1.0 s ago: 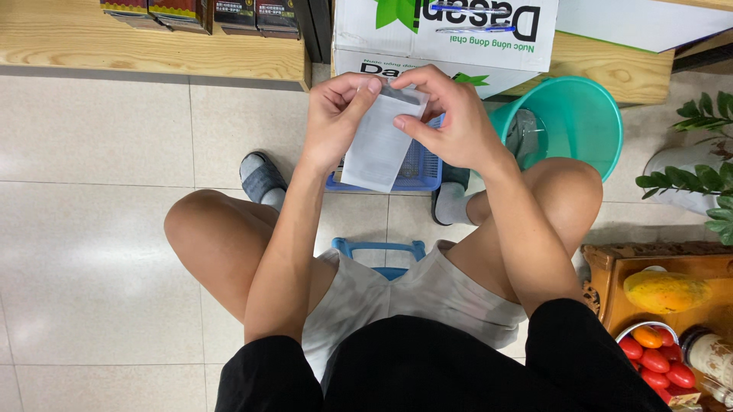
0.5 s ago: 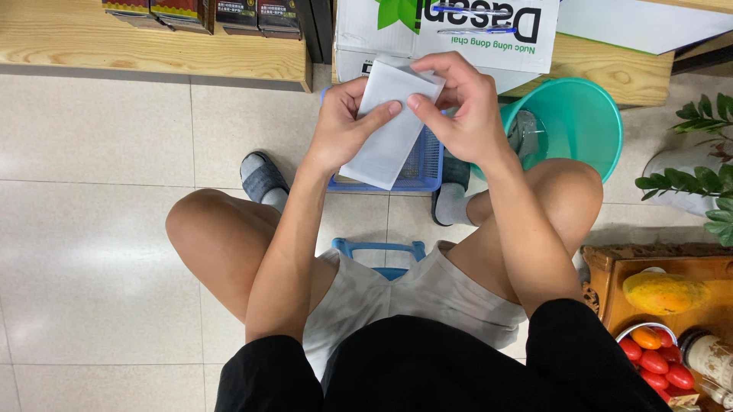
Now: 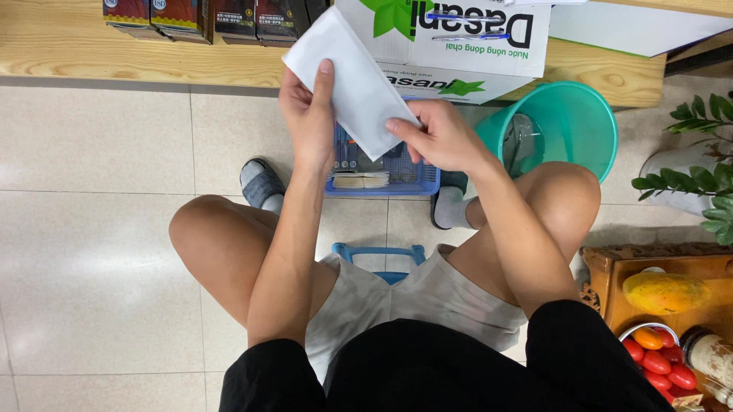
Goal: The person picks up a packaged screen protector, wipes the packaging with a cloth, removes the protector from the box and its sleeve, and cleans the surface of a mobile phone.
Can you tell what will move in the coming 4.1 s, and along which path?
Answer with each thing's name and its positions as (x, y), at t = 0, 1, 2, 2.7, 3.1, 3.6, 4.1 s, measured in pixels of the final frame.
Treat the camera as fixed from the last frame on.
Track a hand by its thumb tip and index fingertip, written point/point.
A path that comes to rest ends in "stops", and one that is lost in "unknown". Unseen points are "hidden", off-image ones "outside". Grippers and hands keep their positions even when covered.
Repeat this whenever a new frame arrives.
white translucent screen protector sleeve: (350, 84) outside outside outside stops
left hand: (324, 63)/(320, 52) (364, 83)/(361, 71) (377, 85)/(377, 71) (374, 81)/(374, 70) (345, 77)/(378, 65) (435, 83)/(444, 104) (448, 113)/(447, 125)
right hand: (389, 125)/(406, 142) (438, 2)/outside (450, 6)/outside outside (377, 118)/(364, 63) (532, 84)/(456, 32) (537, 1)/outside

